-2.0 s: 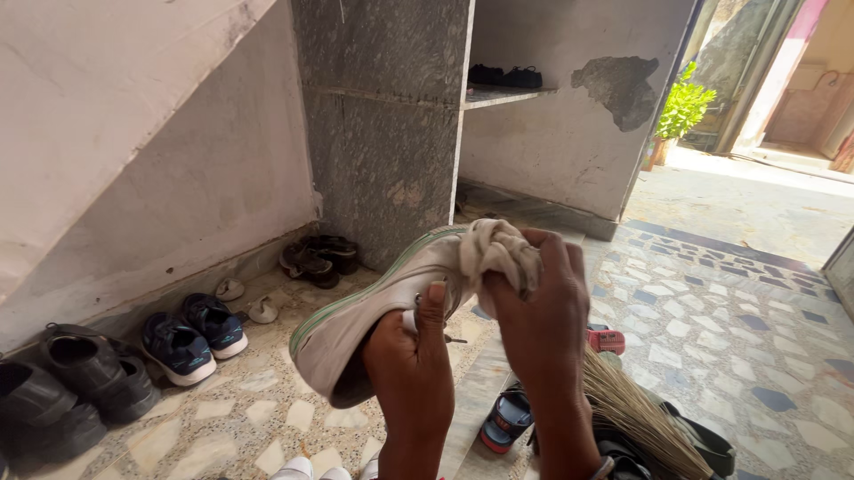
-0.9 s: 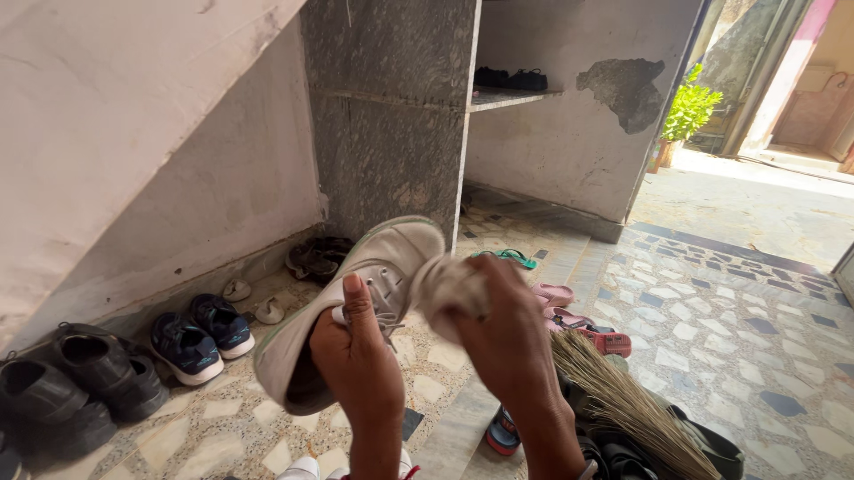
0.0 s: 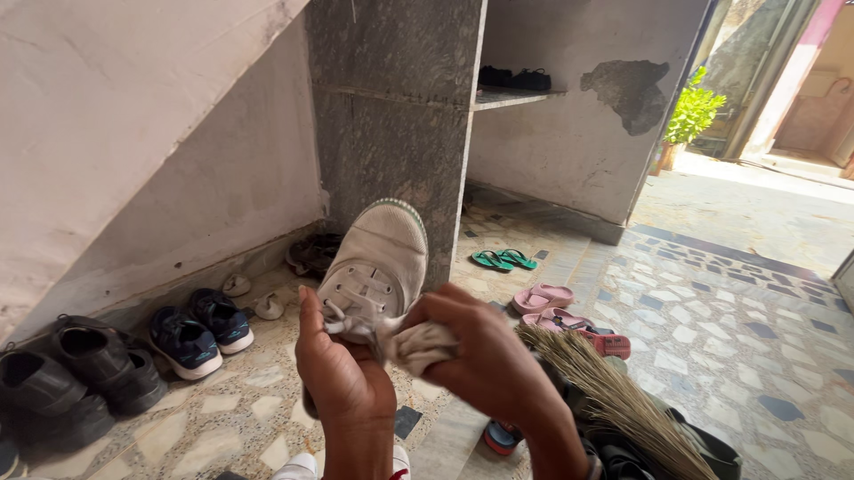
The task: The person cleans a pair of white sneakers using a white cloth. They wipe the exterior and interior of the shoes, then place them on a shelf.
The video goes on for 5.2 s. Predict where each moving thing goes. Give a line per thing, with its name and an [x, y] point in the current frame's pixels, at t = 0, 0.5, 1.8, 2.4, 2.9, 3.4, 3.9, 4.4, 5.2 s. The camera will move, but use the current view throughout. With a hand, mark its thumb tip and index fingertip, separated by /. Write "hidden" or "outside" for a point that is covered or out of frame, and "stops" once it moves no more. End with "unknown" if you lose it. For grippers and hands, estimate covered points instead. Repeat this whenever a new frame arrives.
white canvas sneaker with green sole stripe: [367, 287] [373, 292] [493, 359] [431, 360] [415, 347] [424, 343] [399, 352] [395, 366] [470, 383]
white cloth: [419, 345] [438, 311] [524, 263] [475, 299] [483, 308] [482, 303] [442, 336] [449, 328] [504, 293]
left hand: [296, 294]/[329, 278] [331, 287]/[352, 282] [486, 350]/[504, 336] [405, 318]/[414, 254] [395, 328]/[399, 266] [413, 312]/[404, 259] [381, 297]/[364, 254] [368, 316]/[366, 272] [429, 302]/[425, 269]
right hand: [414, 372]/[411, 341] [433, 327]/[443, 299] [510, 290]/[545, 247] [456, 319]/[462, 281] [458, 307]/[468, 290] [456, 285]/[470, 265] [420, 362]/[429, 328] [427, 320]/[443, 297] [488, 304]/[487, 280]

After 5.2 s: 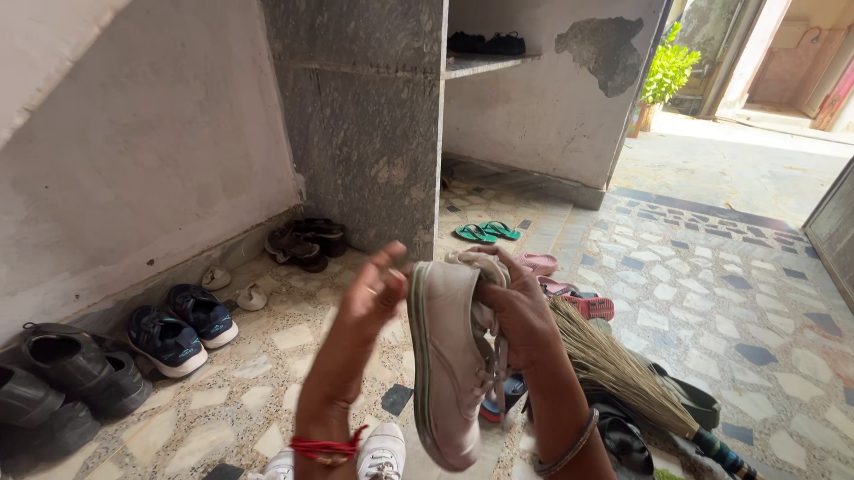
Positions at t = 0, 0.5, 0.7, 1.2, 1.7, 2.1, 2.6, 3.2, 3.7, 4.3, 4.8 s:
white canvas sneaker with green sole stripe: [451, 360] [408, 331] [386, 329] [319, 302] [327, 302] [319, 297] [410, 293] [453, 349] [447, 389] [412, 370] [403, 355]
white cloth: [480, 267] [461, 243] [384, 263] [467, 313] [369, 294] [483, 281] [466, 289] [481, 316] [500, 333] [481, 264] [419, 293]
left hand: [399, 280]/[399, 248] [414, 289]/[368, 273] [377, 283]/[339, 273] [240, 295]/[234, 313] [291, 293]/[270, 297] [250, 293]/[243, 281] [440, 316]/[386, 260] [394, 266]/[434, 266] [461, 364]/[452, 364] [416, 322]/[409, 333] [379, 276]/[404, 311]
right hand: [465, 279]/[463, 255] [469, 246]/[473, 198] [398, 294]/[381, 268] [464, 294]/[455, 287] [359, 323]/[360, 295] [475, 281]/[483, 258] [450, 259]/[450, 255] [451, 318]/[450, 294] [479, 357]/[477, 335] [467, 291]/[481, 249] [387, 302]/[405, 281]

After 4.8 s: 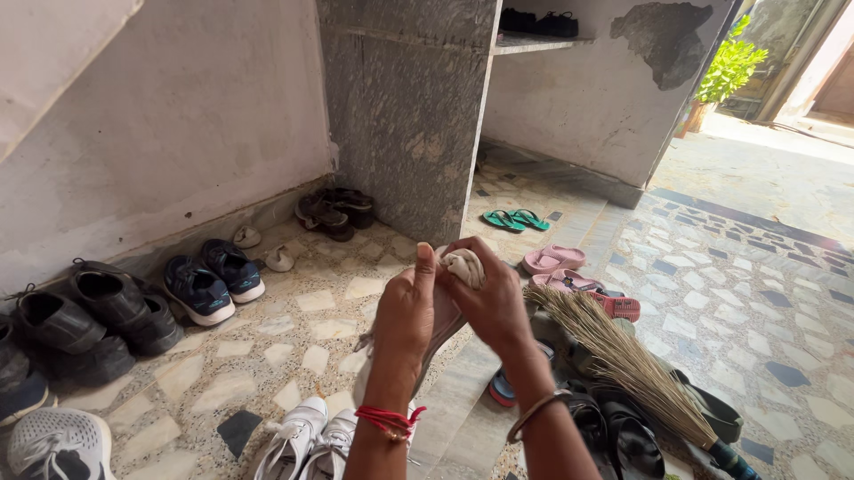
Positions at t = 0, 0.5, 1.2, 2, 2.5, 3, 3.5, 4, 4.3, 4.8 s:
white canvas sneaker with green sole stripe: [440, 327] [464, 335] [465, 349] [387, 321] [402, 290] [382, 277] [419, 292] [444, 278] [376, 331] [347, 335]
white cloth: [462, 267] [535, 260] [479, 278] [439, 268] [472, 282] [395, 305] [459, 246] [490, 245] [448, 269] [442, 270]
left hand: [424, 246]/[443, 284] [468, 278]/[470, 297] [448, 257]/[470, 312] [390, 247]/[415, 245] [360, 236]/[385, 240] [366, 263]/[381, 262] [416, 238]/[451, 246] [406, 245]/[442, 243] [398, 238]/[425, 246] [376, 249]/[379, 244]
right hand: [429, 273]/[448, 254] [535, 229]/[524, 251] [488, 228]/[485, 248] [432, 267]/[453, 247] [472, 268]/[496, 265] [388, 319]/[404, 294] [445, 244]/[461, 227] [475, 241]/[507, 230] [437, 258]/[457, 255] [430, 255]/[449, 240]

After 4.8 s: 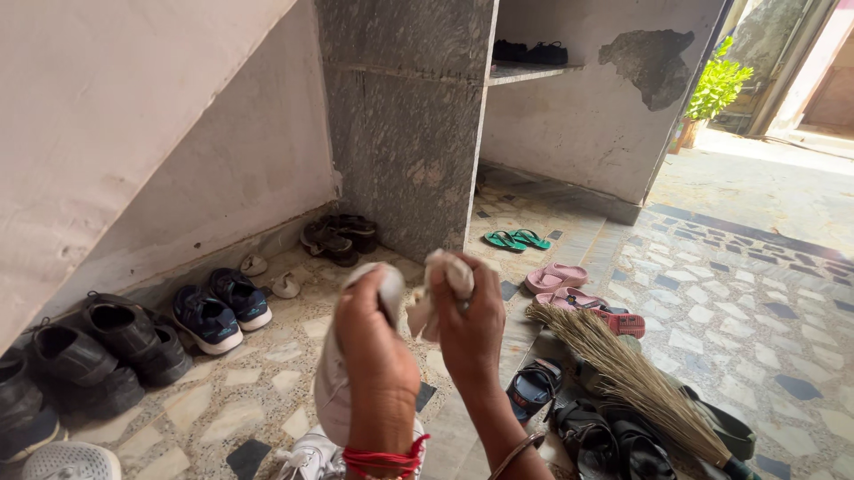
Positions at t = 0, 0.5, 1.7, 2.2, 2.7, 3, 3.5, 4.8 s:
white canvas sneaker with green sole stripe: [350, 353] [365, 292] [391, 339] [418, 292] [398, 344] [426, 298] [405, 354] [422, 338]
white cloth: [440, 289] [386, 304] [441, 268] [464, 268] [409, 318] [455, 279] [422, 309] [409, 288]
left hand: [377, 270]/[380, 266] [336, 246]/[363, 248] [392, 255]/[442, 258] [370, 252]/[416, 257] [326, 266]/[372, 280] [381, 255]/[427, 263] [342, 268]/[394, 260] [353, 268]/[400, 260]
right hand: [429, 275]/[447, 261] [372, 328]/[379, 296] [422, 271]/[447, 250] [446, 255]/[462, 238] [392, 301]/[392, 279] [451, 261]/[464, 244] [430, 272]/[415, 255] [440, 292]/[419, 268]

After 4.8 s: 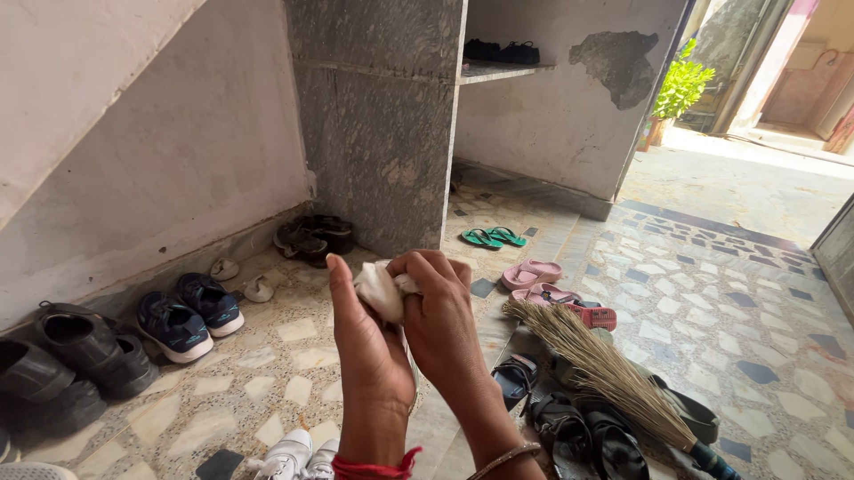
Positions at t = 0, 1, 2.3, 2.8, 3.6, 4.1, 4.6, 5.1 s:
white canvas sneaker with green sole stripe: [398, 340] [385, 366] [410, 369] [322, 293] [356, 327] [389, 319] [360, 299] [364, 327]
white cloth: [383, 289] [351, 260] [397, 286] [317, 325] [354, 314] [414, 277] [423, 279] [366, 317]
left hand: [323, 272]/[374, 261] [308, 267]/[381, 264] [347, 260]/[395, 269] [237, 265]/[299, 287] [285, 259]/[354, 273] [358, 250]/[409, 265] [292, 261]/[340, 252] [308, 270]/[361, 279]
right hand: [414, 293]/[393, 269] [355, 292]/[352, 274] [376, 261]/[397, 259] [317, 345]/[291, 304] [337, 320]/[343, 306] [397, 277]/[411, 264] [409, 274]/[414, 261] [360, 323]/[364, 305]

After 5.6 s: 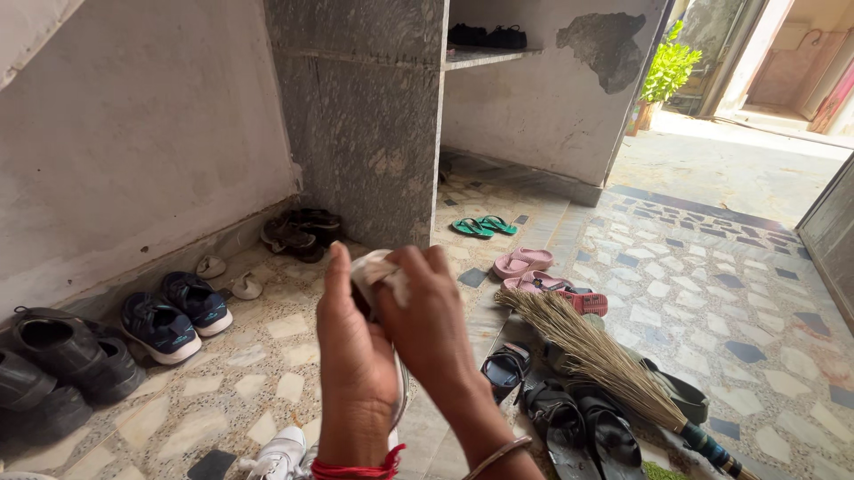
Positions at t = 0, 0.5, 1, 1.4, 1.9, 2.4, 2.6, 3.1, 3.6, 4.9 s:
white canvas sneaker with green sole stripe: [376, 313] [357, 297] [319, 334] [379, 343] [333, 301] [340, 342] [329, 311] [340, 333] [349, 318] [401, 319]
white cloth: [383, 275] [400, 265] [347, 343] [384, 285] [424, 255] [351, 315] [391, 284] [381, 321] [379, 327] [410, 263]
left hand: [330, 256]/[369, 261] [319, 247]/[354, 255] [242, 259]/[292, 264] [349, 251]/[377, 264] [302, 252]/[327, 259] [265, 259]/[330, 273] [296, 251]/[326, 275] [343, 274]/[335, 323] [345, 275]/[336, 296] [413, 276]/[413, 304]
right hand: [373, 284]/[384, 267] [386, 271]/[389, 247] [354, 358]/[333, 318] [374, 299]/[381, 263] [411, 258]/[435, 231] [343, 338]/[355, 300] [377, 288]/[400, 243] [369, 305]/[365, 309] [384, 302]/[378, 289] [416, 269]/[417, 256]

